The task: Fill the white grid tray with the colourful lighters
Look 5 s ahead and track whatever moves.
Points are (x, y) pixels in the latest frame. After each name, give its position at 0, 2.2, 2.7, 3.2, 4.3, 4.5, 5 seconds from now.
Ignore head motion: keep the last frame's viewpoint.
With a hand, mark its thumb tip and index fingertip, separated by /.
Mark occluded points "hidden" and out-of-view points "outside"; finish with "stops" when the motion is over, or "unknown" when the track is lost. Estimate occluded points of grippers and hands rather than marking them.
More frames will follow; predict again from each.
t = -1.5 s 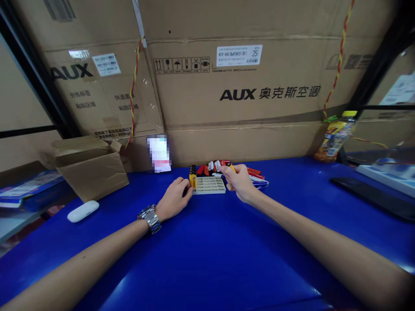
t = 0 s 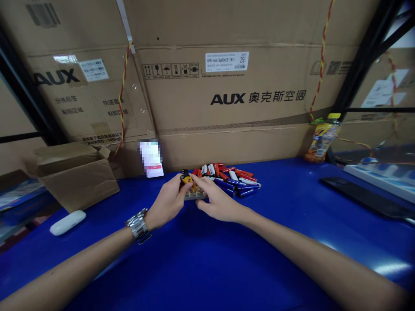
yellow lighter: (189, 181) (183, 190) stops
red lighter: hidden hidden hidden hidden (202, 191) (201, 190) (191, 187)

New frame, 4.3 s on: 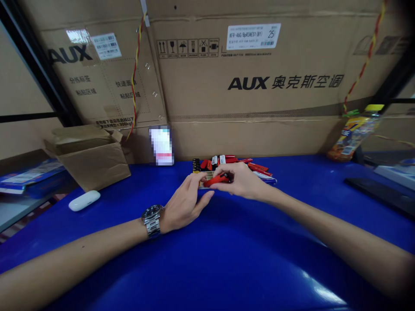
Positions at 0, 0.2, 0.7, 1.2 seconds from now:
red lighter: (217, 180) (215, 178) (205, 174) (201, 183)
left hand: (212, 193)/(210, 176) (217, 191)/(217, 174) (216, 176)/(212, 183) (221, 181)/(203, 192)
right hand: (211, 184)/(212, 181) (212, 190)/(209, 184) (219, 186)/(213, 182) (218, 188)/(212, 182)

